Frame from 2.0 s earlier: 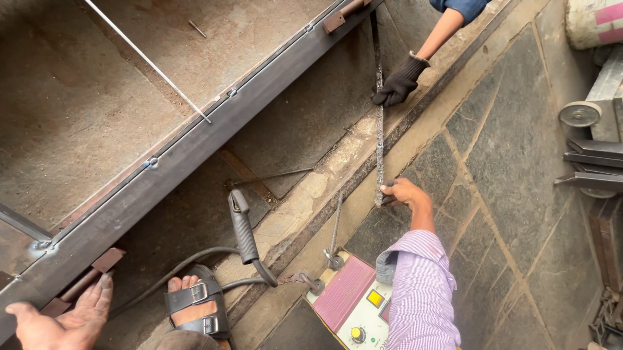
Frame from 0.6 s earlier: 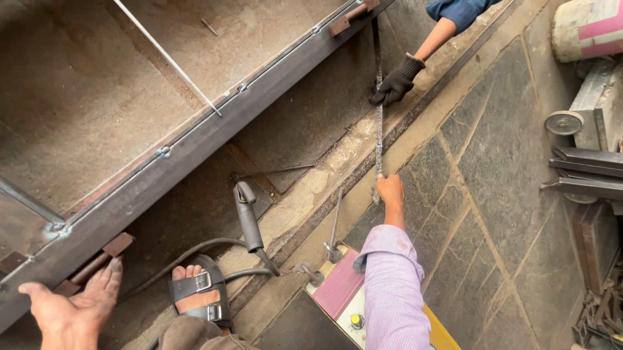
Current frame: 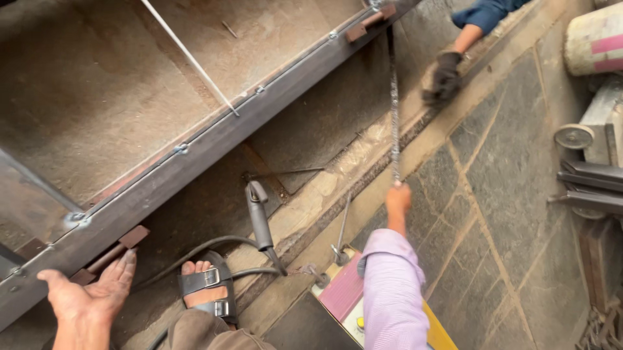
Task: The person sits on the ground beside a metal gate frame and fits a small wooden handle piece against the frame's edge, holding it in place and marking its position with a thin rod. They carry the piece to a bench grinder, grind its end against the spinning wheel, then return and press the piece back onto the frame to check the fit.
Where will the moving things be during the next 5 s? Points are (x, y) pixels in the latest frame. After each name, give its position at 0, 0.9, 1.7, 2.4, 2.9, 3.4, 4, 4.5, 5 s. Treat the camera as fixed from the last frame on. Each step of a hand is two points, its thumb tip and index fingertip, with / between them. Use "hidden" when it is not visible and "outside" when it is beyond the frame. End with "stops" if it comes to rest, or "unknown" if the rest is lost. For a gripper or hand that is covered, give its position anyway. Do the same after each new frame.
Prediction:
long rough metal rod: (394, 107) (405, 113) (387, 110) (379, 113) (372, 126) (370, 123) (369, 124) (358, 123) (358, 123)
welding electrode holder: (259, 214) (259, 214) (259, 214) (259, 214) (259, 214) (259, 214) (259, 214) (252, 213) (229, 202)
small brown hinge-like handle piece: (110, 255) (103, 258) (108, 255) (108, 256) (108, 257) (110, 256) (111, 254) (124, 246) (122, 244)
left hand: (22, 261)/(100, 240) (22, 267)/(89, 251) (26, 265)/(95, 245) (23, 265)/(95, 240) (26, 268)/(94, 249) (25, 269)/(94, 249) (26, 265)/(105, 241) (31, 263)/(110, 240) (24, 259)/(107, 229)
right hand: (396, 173)/(398, 180) (413, 176)/(415, 200) (396, 180)/(397, 202) (387, 176)/(386, 198) (367, 173)/(374, 188) (365, 169)/(370, 183) (361, 168)/(369, 180) (260, 196)/(268, 196) (218, 215)/(244, 196)

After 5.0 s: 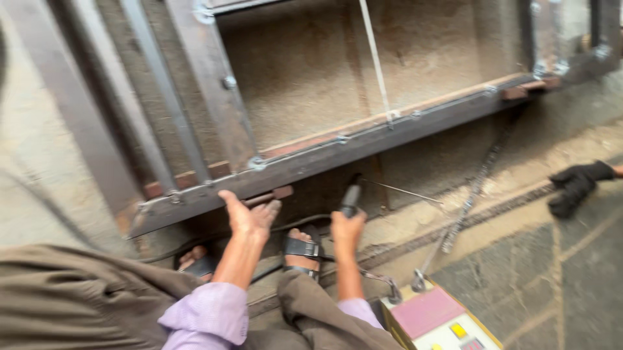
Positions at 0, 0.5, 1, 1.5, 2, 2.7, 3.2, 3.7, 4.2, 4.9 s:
welding electrode holder: (350, 199) (399, 241) (370, 224) (373, 222) (401, 192) (389, 188) stops
left hand: (212, 182)/(252, 183) (214, 184)/(238, 197) (214, 183)/(236, 192) (214, 186)/(234, 195) (216, 184)/(234, 194) (216, 184)/(247, 197) (245, 188)/(261, 183) (240, 186)/(255, 183) (246, 191)/(244, 190) (248, 190)/(255, 188)
right hand: (333, 206)/(355, 200) (409, 226)/(392, 230) (394, 206)/(374, 213) (377, 205)/(367, 215) (385, 187)/(412, 192) (278, 187)/(282, 179) (279, 184)/(284, 178) (280, 184)/(284, 177) (283, 181)/(286, 180) (285, 176)/(289, 176)

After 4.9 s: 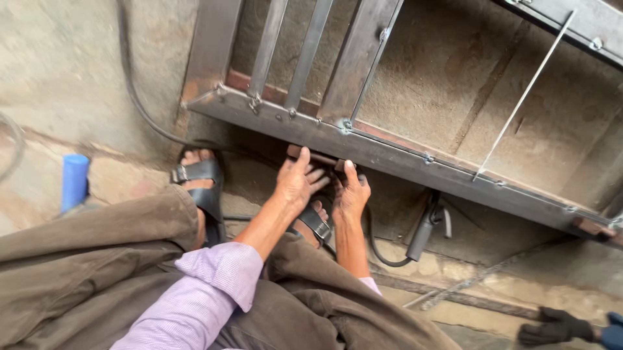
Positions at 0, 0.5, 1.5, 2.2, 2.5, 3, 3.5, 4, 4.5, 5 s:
left hand: (307, 147)/(308, 147) (301, 148)/(302, 156) (297, 149)/(306, 155) stops
right hand: (348, 158)/(350, 160) (348, 160)/(346, 162) (344, 165)/(344, 165) (342, 166)/(340, 165) (342, 166)/(340, 166) (342, 165)/(340, 168) (344, 166)/(341, 170) (348, 175)/(355, 175) (407, 220)/(437, 233) (354, 178)/(347, 176)

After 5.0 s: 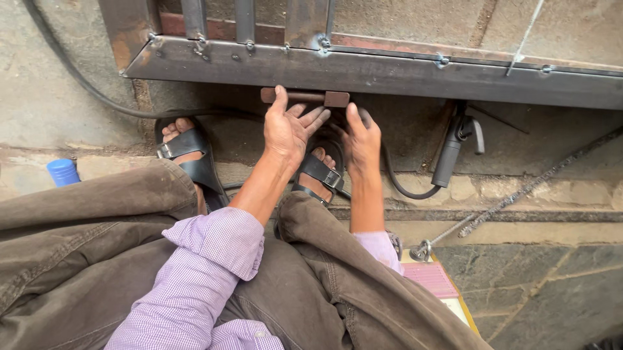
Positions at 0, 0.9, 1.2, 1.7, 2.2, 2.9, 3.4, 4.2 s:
welding electrode holder: (451, 149) (451, 149) (451, 149) (451, 149) (451, 149) (451, 149) (454, 142) (400, 236)
right hand: (354, 105)/(347, 105) (350, 96)/(340, 99) (349, 97)/(342, 99) (410, 140)/(418, 134) (349, 93)/(343, 99) (369, 110)/(371, 108) (437, 131)/(471, 134) (374, 224)/(400, 219)

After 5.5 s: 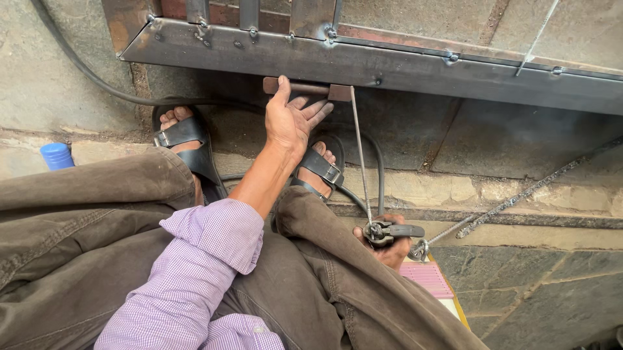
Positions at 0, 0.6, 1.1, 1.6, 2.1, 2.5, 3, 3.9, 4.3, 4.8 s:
welding electrode holder: (384, 234) (381, 232) (382, 232) (381, 232) (376, 231) (363, 230) (342, 235) (350, 175) (425, 123) (391, 90)
small brown hinge-like handle piece: (309, 88) (309, 88) (308, 88) (309, 88) (306, 90) (299, 91) (282, 96) (221, 81) (181, 32) outside
left hand: (280, 78)/(295, 91) (281, 76)/(302, 85) (281, 78)/(298, 88) (283, 75)/(308, 81) (278, 76)/(302, 84) (269, 82)/(286, 95) (255, 85)/(287, 89) (175, 63)/(217, 77) outside/(199, 15) outside
right hand: (356, 226)/(379, 221) (353, 226)/(379, 220) (352, 226)/(378, 220) (355, 224)/(380, 219) (350, 226)/(373, 217) (339, 225)/(364, 216) (325, 229)/(345, 219) (349, 164)/(379, 171) (413, 127)/(437, 140) outside/(190, 4)

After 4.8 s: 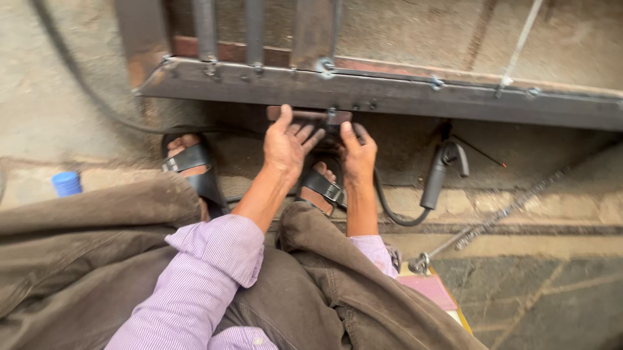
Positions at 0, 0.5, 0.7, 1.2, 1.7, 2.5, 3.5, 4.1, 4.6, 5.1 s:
small brown hinge-like handle piece: (310, 116) (311, 115) (315, 116) (318, 118) (318, 117) (320, 117) (322, 116) stops
left hand: (282, 106)/(300, 107) (288, 110)/(287, 109) (286, 111)/(290, 113) (290, 110)/(288, 120) (292, 109)/(292, 119) (292, 112)/(291, 121) (294, 108)/(296, 117) (296, 108)/(297, 117) (299, 106)/(294, 123) (298, 109)/(296, 118)
right hand: (346, 124)/(340, 123) (308, 121)/(305, 117) (312, 120)/(306, 115) (314, 119)/(310, 116) (316, 117)/(308, 116) (320, 116)/(310, 116) (323, 117)/(314, 112) (318, 117)/(316, 117) (322, 117)/(313, 117) (322, 115)/(317, 113)

